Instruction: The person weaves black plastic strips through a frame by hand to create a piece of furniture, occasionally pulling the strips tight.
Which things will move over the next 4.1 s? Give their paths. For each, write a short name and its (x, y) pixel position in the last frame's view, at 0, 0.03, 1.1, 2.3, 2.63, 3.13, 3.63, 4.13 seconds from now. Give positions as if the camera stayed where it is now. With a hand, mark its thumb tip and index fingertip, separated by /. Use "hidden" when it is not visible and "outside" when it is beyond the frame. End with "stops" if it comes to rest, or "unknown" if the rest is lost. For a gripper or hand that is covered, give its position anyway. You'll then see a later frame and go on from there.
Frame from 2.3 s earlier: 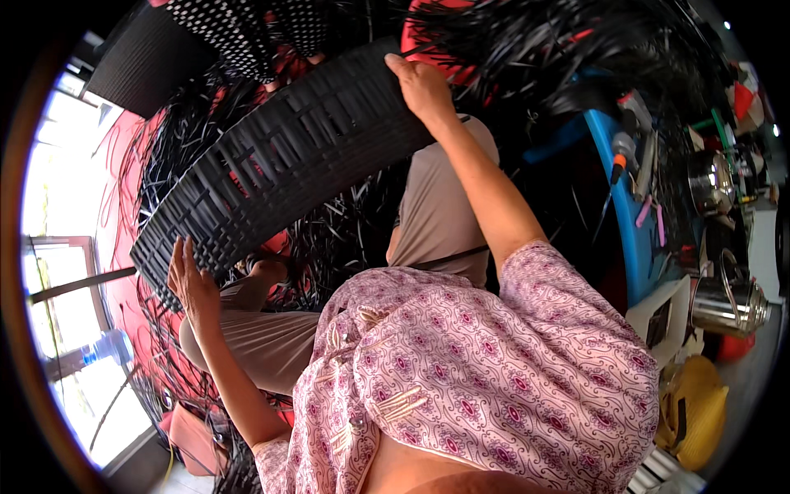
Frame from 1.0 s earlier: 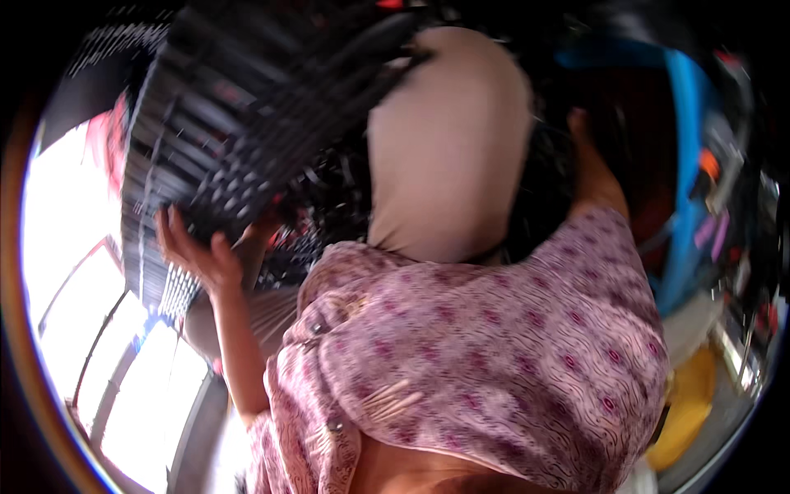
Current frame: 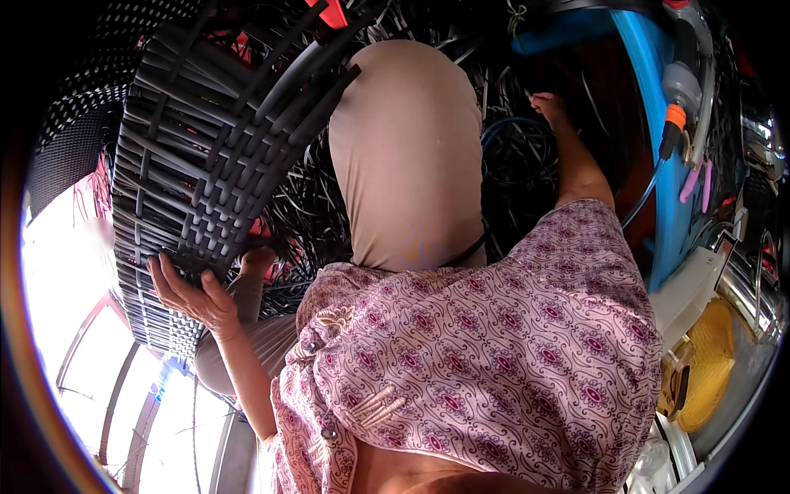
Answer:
black woven furniture panel: (197, 161) (198, 161) (182, 215) (187, 261) (188, 248) (197, 256) (207, 264) (207, 264)
black plastic strip: (530, 95) (528, 95) hidden hidden (638, 29) (497, 61) (160, 331) (218, 321)
left hand: (203, 273)/(160, 255) (203, 273)/(160, 255) (252, 238)/(188, 220) (237, 288)/(206, 275) (246, 278)/(211, 263) (253, 281)/(218, 267) (207, 341)/(205, 287) (175, 340)/(190, 325)
right hand: (526, 98)/(528, 98) (527, 98)/(527, 98) (509, 74)/(513, 71) (673, 187)/(643, 41) (660, 8)/outside (493, 46)/(456, 34) (249, 336)/(259, 334) (261, 296)/(268, 302)

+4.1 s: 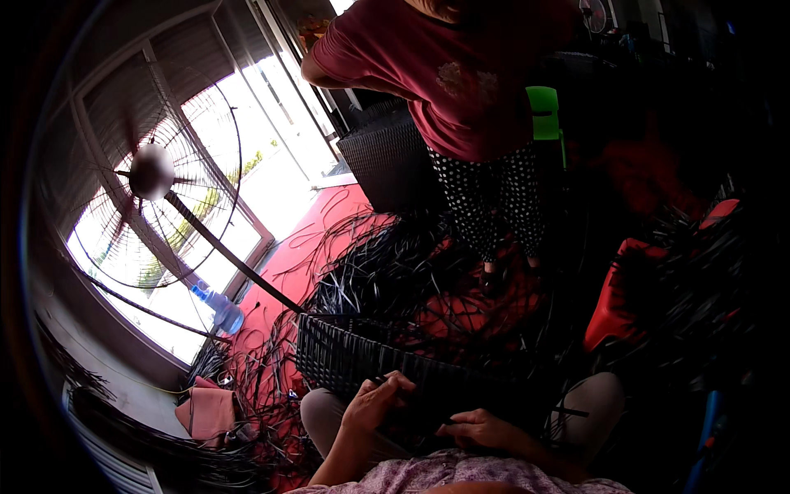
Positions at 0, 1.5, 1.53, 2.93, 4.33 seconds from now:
black plastic strip: (417, 408) (403, 440) (402, 443) (391, 457) (422, 450)
left hand: (393, 379)/(408, 389) (389, 437)/(395, 437) (387, 438)/(393, 438) (372, 454)/(368, 450) (411, 444)/(412, 440)
right hand: (447, 429)/(438, 434) (418, 450)/(413, 451) (417, 451)/(411, 452) (404, 467)/(406, 468) (427, 459)/(427, 449)

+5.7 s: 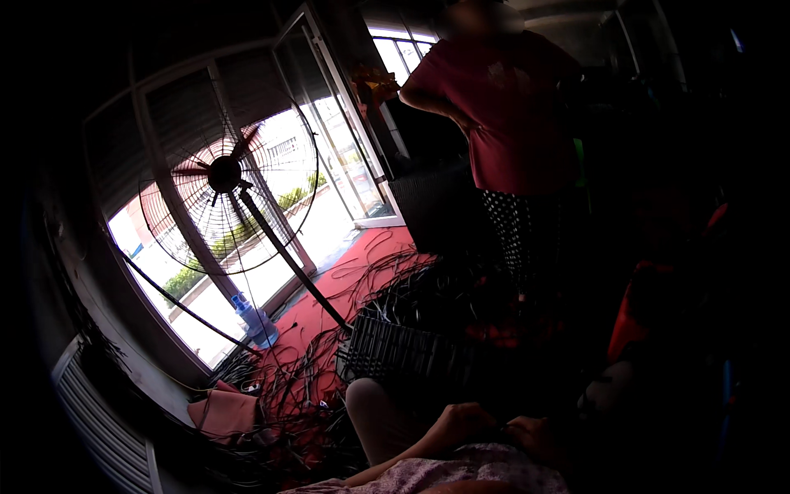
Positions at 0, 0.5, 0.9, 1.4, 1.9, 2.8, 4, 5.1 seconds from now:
black woven furniture panel: (454, 368) (454, 368) (454, 368) (454, 368) (454, 368) (454, 368) (477, 383) (477, 382)
black plastic strip: hidden hidden hidden (511, 422) (550, 417) (572, 401) stops
left hand: (488, 423)/(490, 420) (491, 416)/(492, 415) (489, 416)/(489, 413) (502, 422)/(500, 420) (532, 416)/(537, 416) (557, 420)/(562, 391) (564, 407)/(562, 398) (564, 399)/(565, 395)
right hand: (506, 431)/(507, 427) (506, 424)/(505, 421) (504, 421)/(504, 420) (516, 425)/(517, 425) (563, 416)/(562, 416) unknown

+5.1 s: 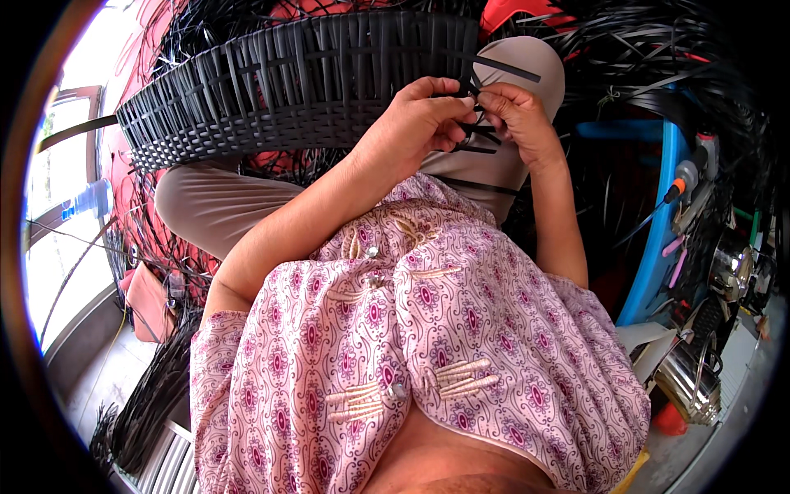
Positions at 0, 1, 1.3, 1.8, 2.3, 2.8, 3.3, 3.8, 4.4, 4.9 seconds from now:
black woven furniture panel: (302, 84) (296, 85) (297, 86) (293, 86) (293, 87) (295, 88) (297, 85) (296, 85) (274, 94) (279, 96)
black plastic strip: (476, 107) (473, 107) (474, 108) (475, 110) (478, 108) (480, 116) (472, 113) (463, 107) (413, 138) (436, 82)
left hand: (466, 100)/(461, 89) (458, 108)/(462, 93) (457, 107)/(463, 92) (459, 109)/(463, 94) (465, 110)/(464, 97) (460, 115)/(458, 99) (452, 103)/(438, 95) (444, 95)/(437, 97) (398, 141)/(392, 135) (421, 84)/(400, 83)
right hand: (481, 95)/(474, 99) (483, 96)/(478, 104) (483, 97)/(478, 104) (486, 98)/(477, 107) (485, 95)/(476, 103) (480, 87)/(483, 97) (477, 91)/(478, 99) (479, 90)/(479, 94) (421, 151)/(413, 123) (449, 80)/(444, 81)

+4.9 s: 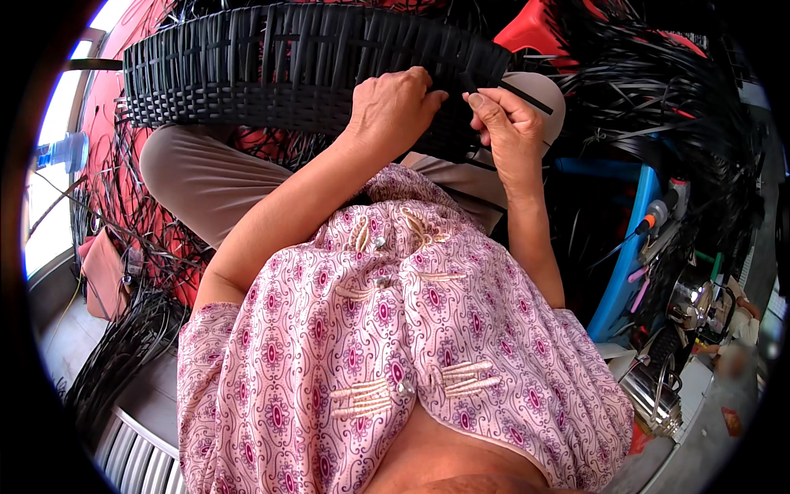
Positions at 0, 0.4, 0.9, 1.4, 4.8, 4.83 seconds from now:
black woven furniture panel: (316, 69) (315, 68) (314, 68) (311, 68) (297, 68) (297, 68)
black plastic strip: (458, 95) (453, 94) (448, 97) (448, 97) (392, 110) (392, 110)
left hand: (442, 94)/(421, 89) (443, 90)/(426, 85) (435, 89)/(426, 81) (433, 90)/(427, 81) (380, 113)/(376, 106) (381, 114)/(376, 106)
right hand: (474, 96)/(467, 96) (463, 94)/(460, 98) (454, 95)/(454, 98) (455, 96)/(455, 99) (395, 121)/(402, 108) (396, 121)/(403, 109)

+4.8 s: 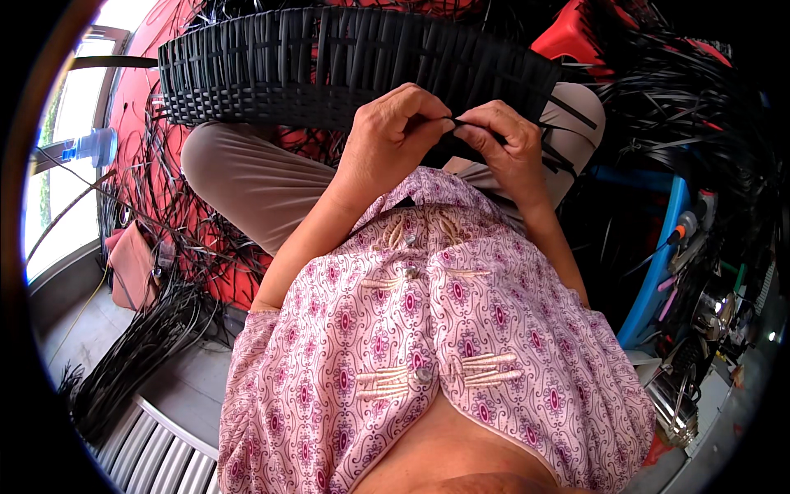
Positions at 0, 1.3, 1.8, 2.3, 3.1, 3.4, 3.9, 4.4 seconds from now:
black plastic strip: (454, 121) (446, 99) (456, 109) (473, 103) (464, 95) (461, 93) (437, 87) (433, 63)
left hand: (444, 124)/(441, 117) (399, 99)/(398, 93) (417, 116)/(415, 110) (449, 99)/(443, 90) (451, 88)/(441, 76) (452, 91)/(442, 75) (417, 80)/(411, 83) (410, 63)/(408, 59)
right hand: (457, 132)/(463, 120) (523, 108)/(512, 102) (530, 106)/(519, 98) (519, 99)/(513, 92) (475, 97)/(477, 99) (467, 95)/(470, 92) (461, 95)/(471, 71) (453, 72)/(448, 66)

